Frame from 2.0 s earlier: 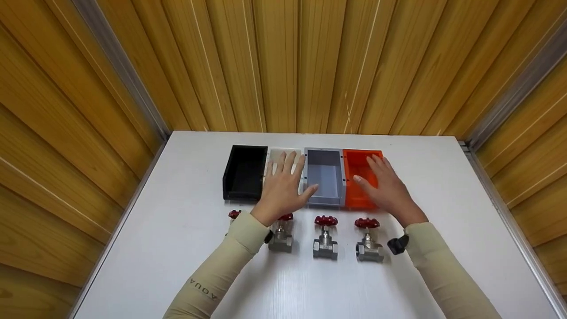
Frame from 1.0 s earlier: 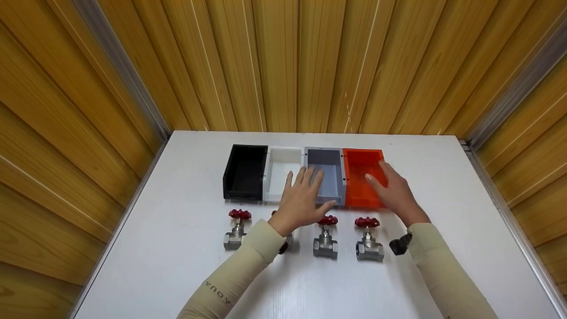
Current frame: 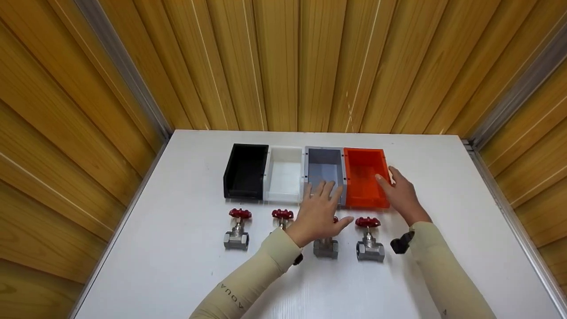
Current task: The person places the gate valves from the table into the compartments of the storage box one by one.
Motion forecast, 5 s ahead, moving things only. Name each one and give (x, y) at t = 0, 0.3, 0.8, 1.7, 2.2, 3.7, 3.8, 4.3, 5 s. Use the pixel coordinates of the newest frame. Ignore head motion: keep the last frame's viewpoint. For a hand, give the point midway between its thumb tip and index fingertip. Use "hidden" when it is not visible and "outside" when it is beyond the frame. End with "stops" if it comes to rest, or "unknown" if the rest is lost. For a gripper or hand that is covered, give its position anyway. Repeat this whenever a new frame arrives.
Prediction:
left hand: (352, 204) (356, 209) (363, 216) (375, 235) (374, 242) (368, 235) stops

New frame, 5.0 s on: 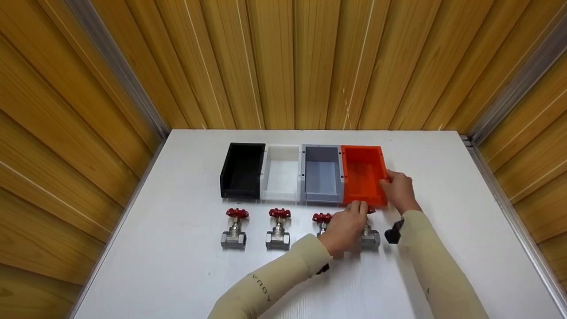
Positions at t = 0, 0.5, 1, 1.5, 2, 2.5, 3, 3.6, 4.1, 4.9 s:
steel gate valve with red handwheel: (369, 229) (368, 221) (368, 214) (368, 207) (369, 201) (370, 195) (369, 190) (367, 186) (365, 182) (365, 175)
left hand: (367, 229) (366, 220) (367, 212) (368, 207) (369, 201) (371, 196) (371, 189) (369, 186) (366, 182) (366, 175)

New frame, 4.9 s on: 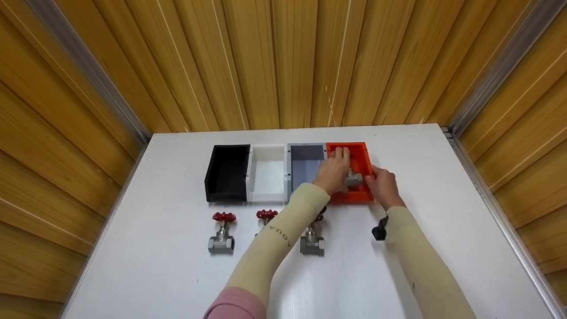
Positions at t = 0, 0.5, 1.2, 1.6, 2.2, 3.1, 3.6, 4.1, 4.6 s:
right hand: (373, 172) (372, 173) (373, 173) (372, 173) (372, 173) (372, 173) (370, 174) (374, 166) (369, 159)

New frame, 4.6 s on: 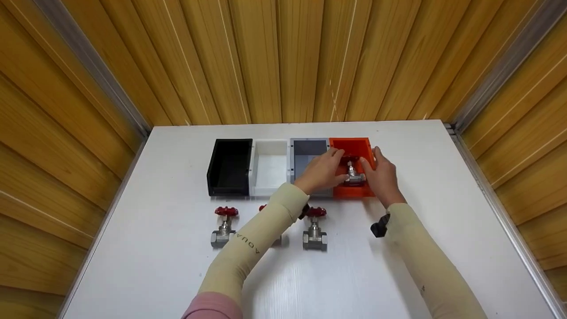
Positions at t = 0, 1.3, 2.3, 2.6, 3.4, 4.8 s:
left hand: (351, 167) (336, 187) (328, 212) (326, 222) (319, 231) (317, 232)
right hand: (372, 154) (341, 164) (336, 167) stops

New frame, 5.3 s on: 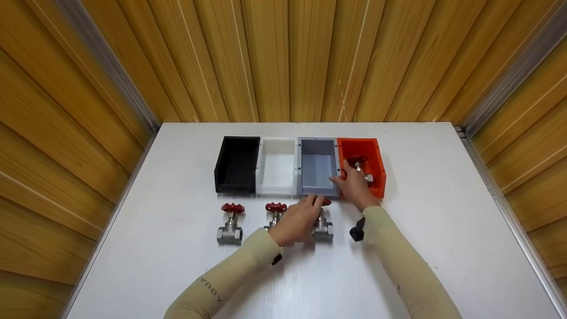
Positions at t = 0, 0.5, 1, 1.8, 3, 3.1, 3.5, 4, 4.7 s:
steel gate valve with red handwheel: (322, 221) (322, 212) (322, 203) (322, 193) (322, 183) (322, 182) (322, 180) (322, 176) (321, 172)
left hand: (321, 216) (324, 214) (325, 208) (325, 196) (323, 186) (323, 185) (323, 176) (323, 173) (322, 168)

